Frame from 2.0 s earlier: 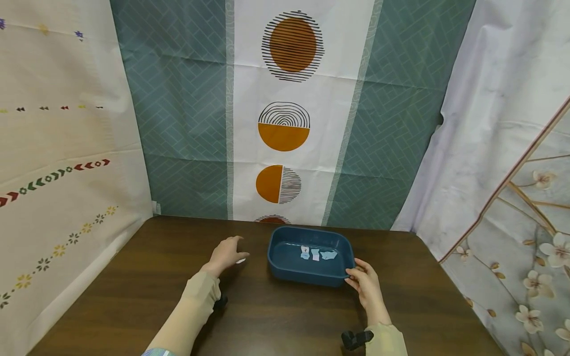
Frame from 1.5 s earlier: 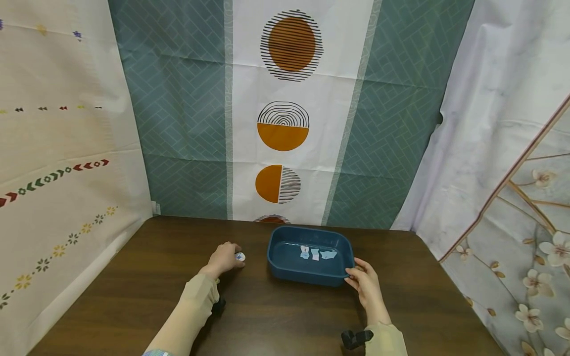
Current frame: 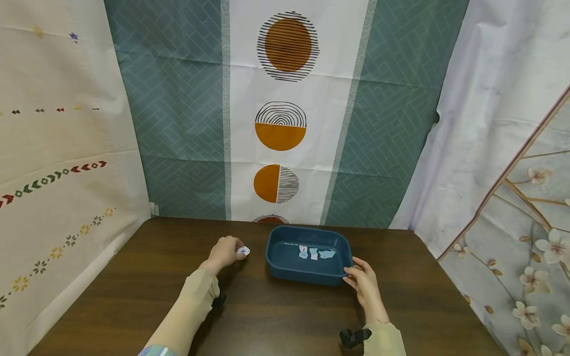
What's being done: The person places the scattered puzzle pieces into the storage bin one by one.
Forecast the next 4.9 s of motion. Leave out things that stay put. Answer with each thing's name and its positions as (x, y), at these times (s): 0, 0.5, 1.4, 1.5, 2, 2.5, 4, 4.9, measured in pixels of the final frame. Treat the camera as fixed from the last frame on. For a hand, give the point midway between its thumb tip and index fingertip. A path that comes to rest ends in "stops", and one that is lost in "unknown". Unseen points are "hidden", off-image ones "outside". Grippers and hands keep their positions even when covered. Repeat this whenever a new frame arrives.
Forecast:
round white puzzle piece: (244, 250) (254, 241) (286, 236) (288, 237) (294, 242) (294, 247) stops
left hand: (241, 252) (252, 244) (283, 239) (286, 240) (291, 244) (291, 250) (292, 246) (280, 236)

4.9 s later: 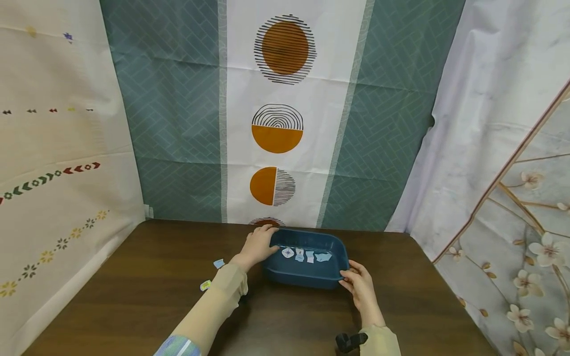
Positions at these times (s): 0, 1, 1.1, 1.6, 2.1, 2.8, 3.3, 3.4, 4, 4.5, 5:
light blue puzzle piece: (219, 263) hidden hidden (220, 262) (220, 263) (221, 263) (229, 253) (232, 251) (254, 239) (279, 238) (302, 248)
left hand: (276, 239) (229, 246) (227, 248) (219, 260) (218, 265) (218, 265) (226, 257) (229, 254) (252, 242) (277, 241) (300, 250)

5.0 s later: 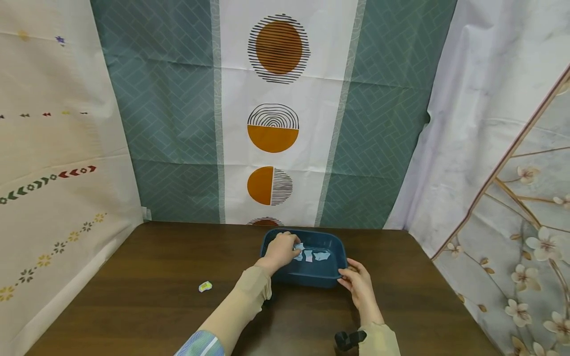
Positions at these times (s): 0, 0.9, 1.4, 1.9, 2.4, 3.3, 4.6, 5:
light blue puzzle piece: (299, 247) (322, 266) (323, 271) stops
left hand: (298, 249) (321, 267) (321, 273) (322, 269) (319, 264) (292, 249) (218, 261) (209, 279)

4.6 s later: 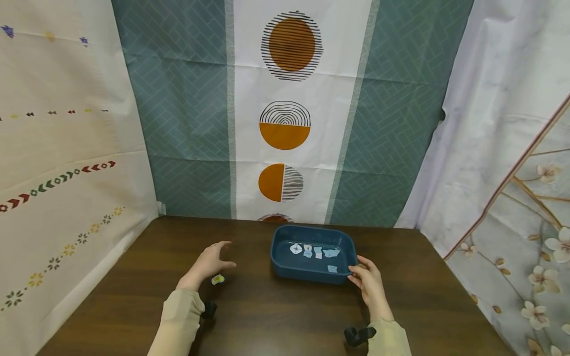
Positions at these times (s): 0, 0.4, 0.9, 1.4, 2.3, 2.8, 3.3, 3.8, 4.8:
yellow-green puzzle piece: (217, 280) (217, 280) (218, 279) (219, 279) (237, 258) (260, 240) (294, 239) (313, 246) (319, 263)
left hand: (230, 255) (222, 272) (215, 280) (214, 281) (233, 260) (257, 243) (291, 241) (309, 249) (316, 262)

